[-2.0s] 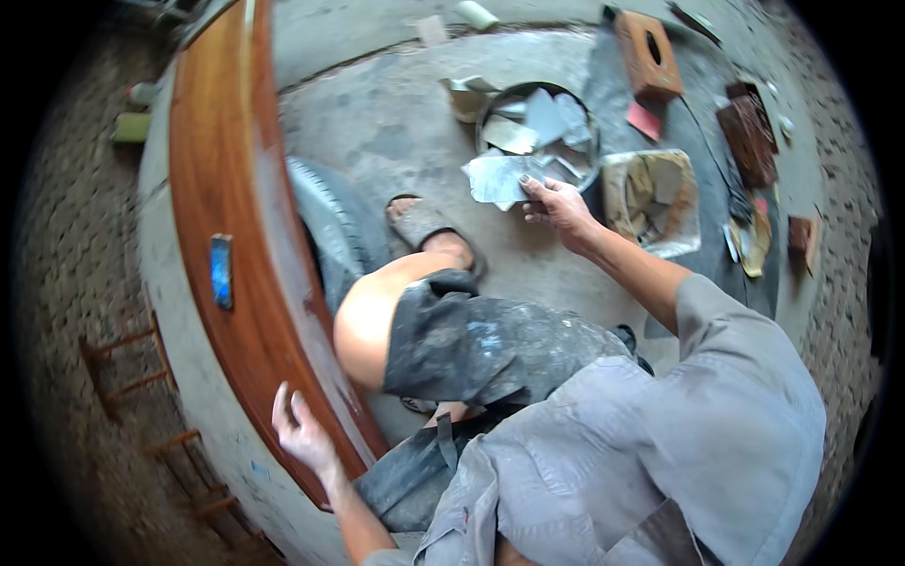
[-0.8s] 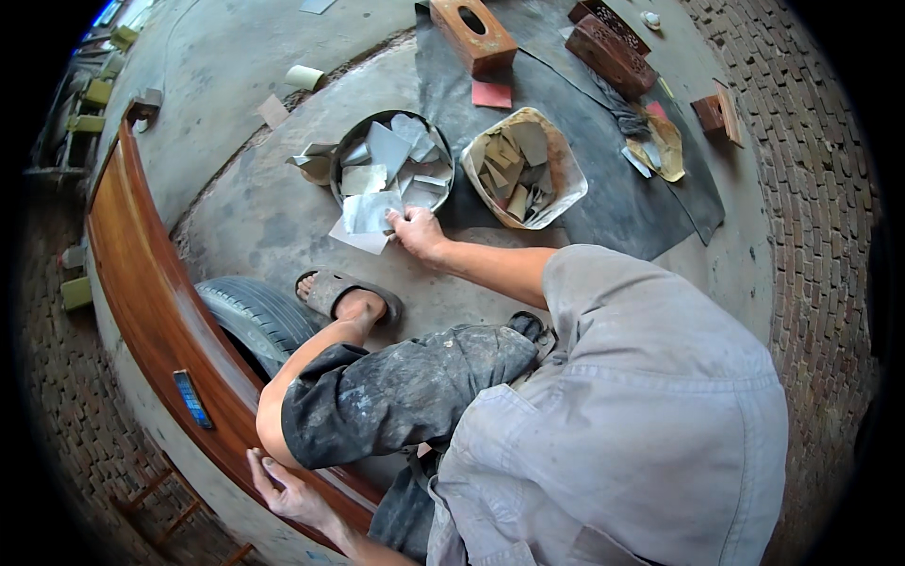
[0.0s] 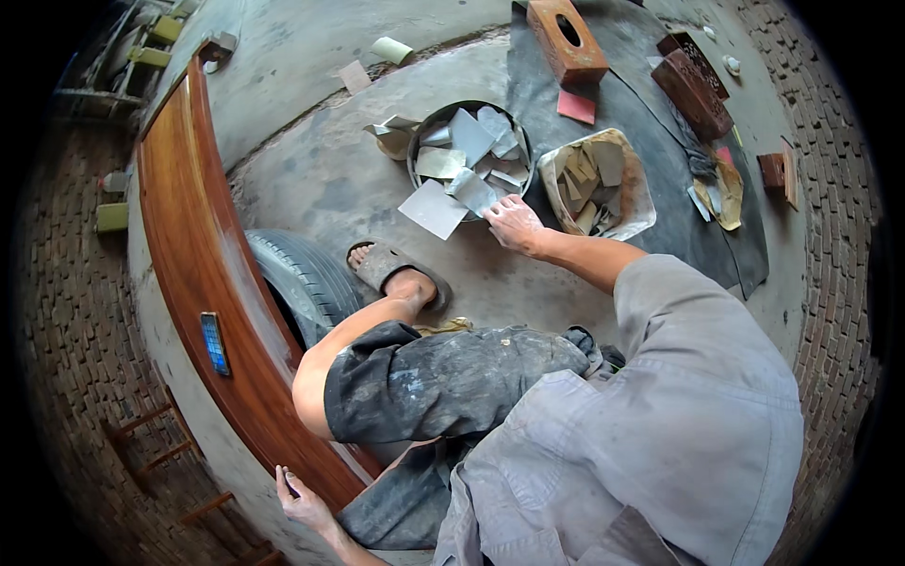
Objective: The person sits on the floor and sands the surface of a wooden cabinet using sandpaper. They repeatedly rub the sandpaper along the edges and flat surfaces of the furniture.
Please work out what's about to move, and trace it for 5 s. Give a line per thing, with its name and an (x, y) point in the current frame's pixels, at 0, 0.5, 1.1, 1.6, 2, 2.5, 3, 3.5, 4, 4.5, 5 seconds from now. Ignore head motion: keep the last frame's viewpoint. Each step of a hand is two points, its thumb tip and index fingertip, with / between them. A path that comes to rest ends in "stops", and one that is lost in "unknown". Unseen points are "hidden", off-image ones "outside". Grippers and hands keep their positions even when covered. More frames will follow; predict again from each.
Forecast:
worn pale blue sandpaper piece: (474, 192) (493, 208) hidden hidden hidden hidden hidden hidden hidden hidden hidden
cream sandpaper piece: (440, 163) (440, 163) (460, 221) (455, 218) (455, 218) (455, 218) (480, 202) (486, 217) hidden hidden hidden
blue-grey sandpaper sheet: (470, 136) (458, 144) (452, 181) (442, 193) (430, 208) stops
left hand: (287, 474)/(278, 466) (292, 473)/(289, 466) (296, 479)/(294, 472) (296, 475)/(294, 467) (298, 477)/(297, 469) (300, 483)/(299, 476) stops
right hand: (496, 228)/(488, 215) (469, 162)/(462, 154) (495, 205)/(494, 194) (478, 178)/(462, 165) (511, 197)/(506, 192) (483, 171)/(472, 157) (505, 203)/(508, 195) (491, 153)/(481, 138) (510, 178)/(511, 177) (519, 181)/(513, 174) (470, 173)/(461, 172)

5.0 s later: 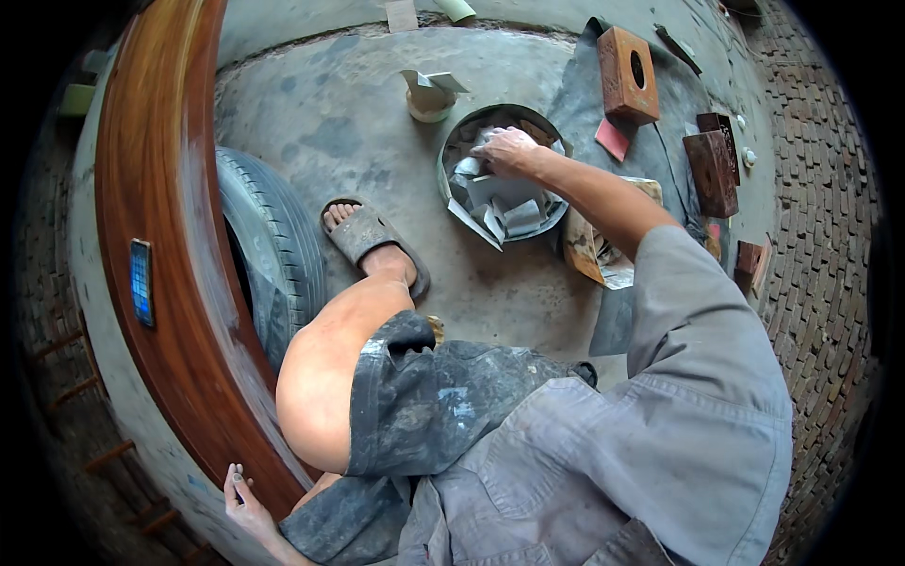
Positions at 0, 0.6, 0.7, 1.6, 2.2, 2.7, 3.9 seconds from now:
brown sandpaper sheet: hidden hidden hidden hidden hidden (551, 172) (532, 143)
right hand: (492, 164)/(480, 159) (530, 168)/(530, 164) (535, 174)/(537, 173) (385, 441)/(374, 431) (473, 252)/(466, 224) (536, 199)/(537, 195) (562, 159)/(556, 151)

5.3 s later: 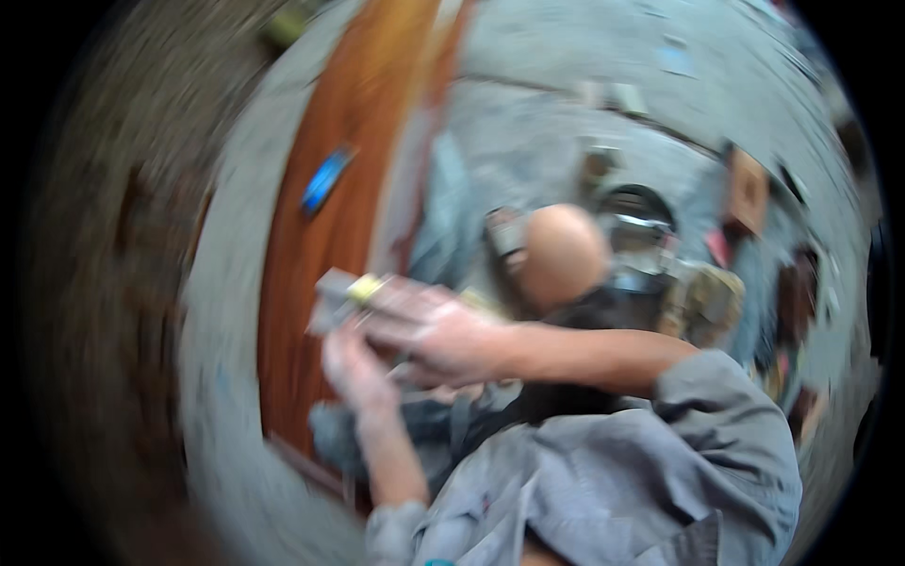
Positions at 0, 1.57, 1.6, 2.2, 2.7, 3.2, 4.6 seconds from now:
smartphone: (325, 181) (325, 181) (325, 181) (325, 181) (345, 169) (325, 186) (325, 186)
brown sandpaper sheet: (337, 300) (423, 321) (422, 323) (339, 300) (358, 297) stops
left hand: (351, 318)/(352, 304) (411, 342)/(409, 349) (406, 342)/(404, 349) (332, 306)/(325, 303) (348, 301)/(340, 302) (346, 301)/(338, 301) (340, 302)/(324, 292)
right hand: (406, 368)/(363, 322) (430, 343)/(446, 348) (429, 348)/(448, 355) (389, 191)/(363, 184) (365, 148)/(342, 134) (375, 169)/(357, 161) (342, 283)/(326, 276)

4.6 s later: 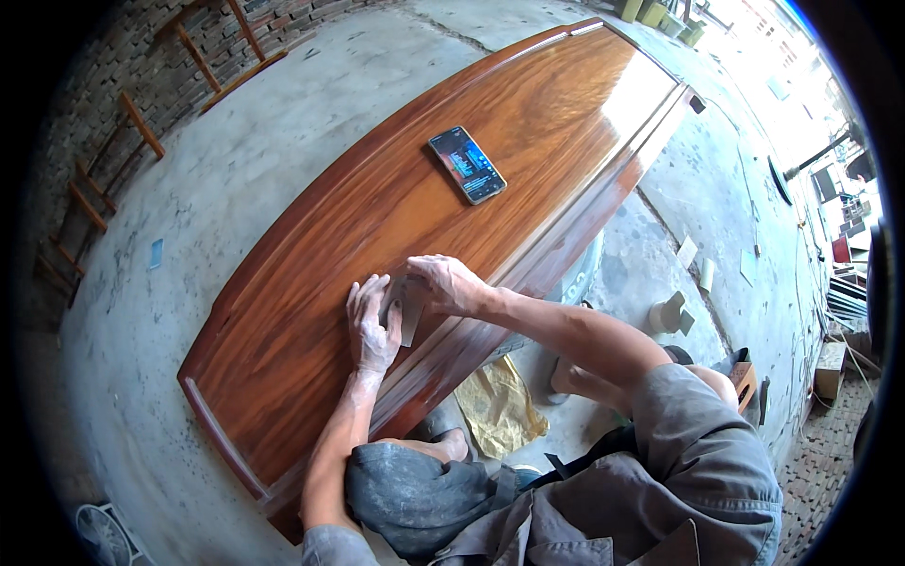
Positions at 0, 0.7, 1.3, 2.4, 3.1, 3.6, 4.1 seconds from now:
brown sandpaper sheet: (407, 307) (405, 269) (404, 267) (419, 269) (424, 275) (453, 297) (484, 274)
left hand: (395, 302)/(382, 278) (416, 308)/(409, 291) (422, 304)/(418, 287) (388, 307)/(394, 280) (389, 309)/(395, 283) (411, 301)/(418, 270) (420, 288)/(403, 267)
right hand: (415, 285)/(400, 263) (426, 263)/(422, 244) (425, 261)/(413, 243) (433, 296)/(403, 282) (438, 299)/(406, 287) (470, 320)/(439, 318) (491, 259)/(496, 265)

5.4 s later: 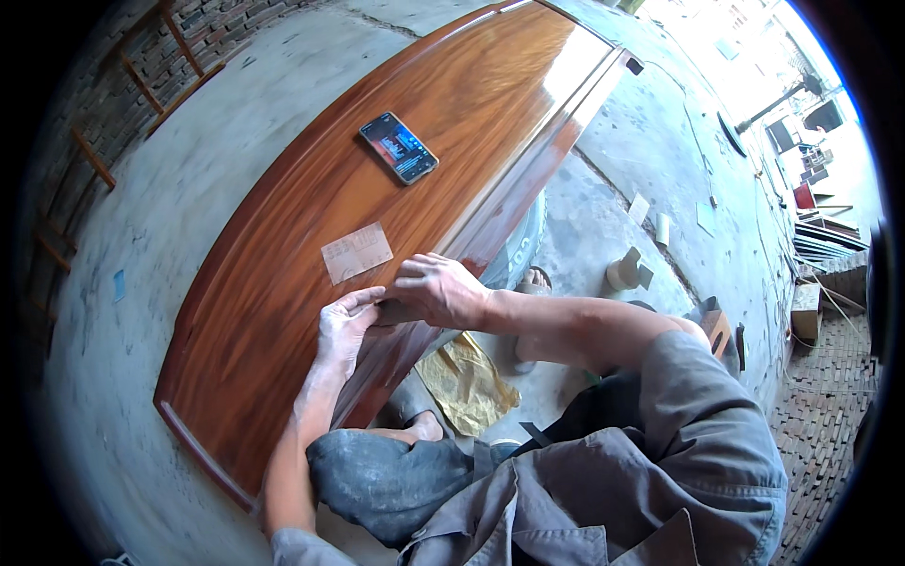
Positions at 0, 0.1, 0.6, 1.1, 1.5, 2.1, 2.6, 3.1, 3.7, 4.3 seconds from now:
brown sandpaper sheet: (399, 308) (401, 306) (420, 249) (544, 113) (549, 120) (538, 137) (547, 127) (524, 144) (461, 224) hidden
left hand: (378, 304)/(382, 292) (378, 302)/(386, 290) (405, 253)/(406, 250) (352, 235)/(342, 213) (352, 233)/(344, 212) (349, 235)/(341, 214) (352, 234)/(343, 215) (349, 234)/(340, 215) (353, 230)/(343, 213) (357, 227)/(346, 209)
right hand: (410, 303)/(388, 290) (409, 316)/(391, 294) (429, 254)/(425, 247) (555, 118)/(541, 116) (557, 122)/(545, 118) (547, 143)/(532, 134) (555, 133)/(546, 126) (539, 152)/(522, 146) (487, 231)/(462, 221) (419, 280)/(410, 266)

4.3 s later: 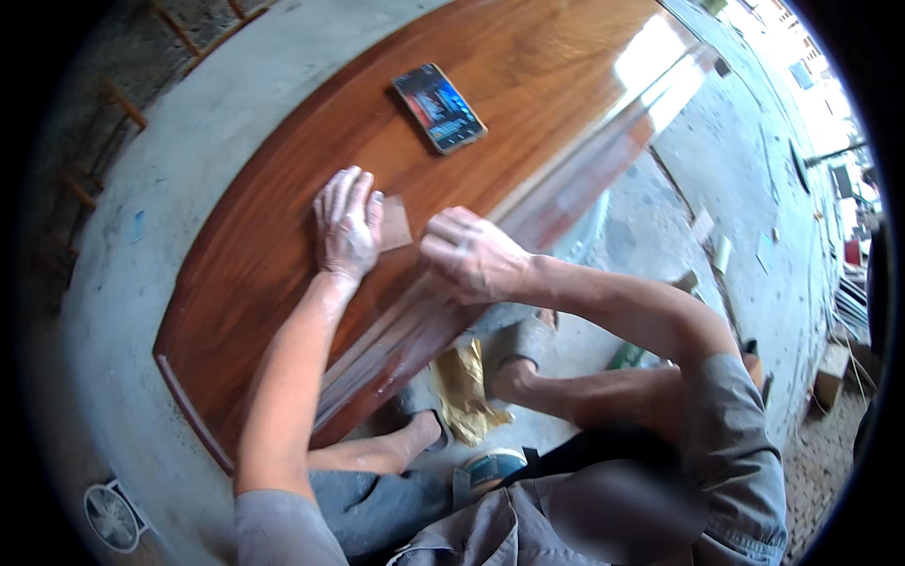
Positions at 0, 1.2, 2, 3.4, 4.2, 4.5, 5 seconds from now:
brown sandpaper sheet: hidden hidden (275, 162) (397, 56) (403, 50) (401, 57) (369, 78)
left hand: (377, 197)/(367, 174) (226, 300)/(209, 287) (226, 304)/(207, 293) (225, 316)/(207, 301) unknown
right hand: (441, 274)/(431, 257) (347, 99)/(336, 100) (279, 162)/(270, 164) (395, 53)/(389, 54) (409, 51)/(395, 56) (407, 57)/(391, 59) (367, 83)/(359, 84)

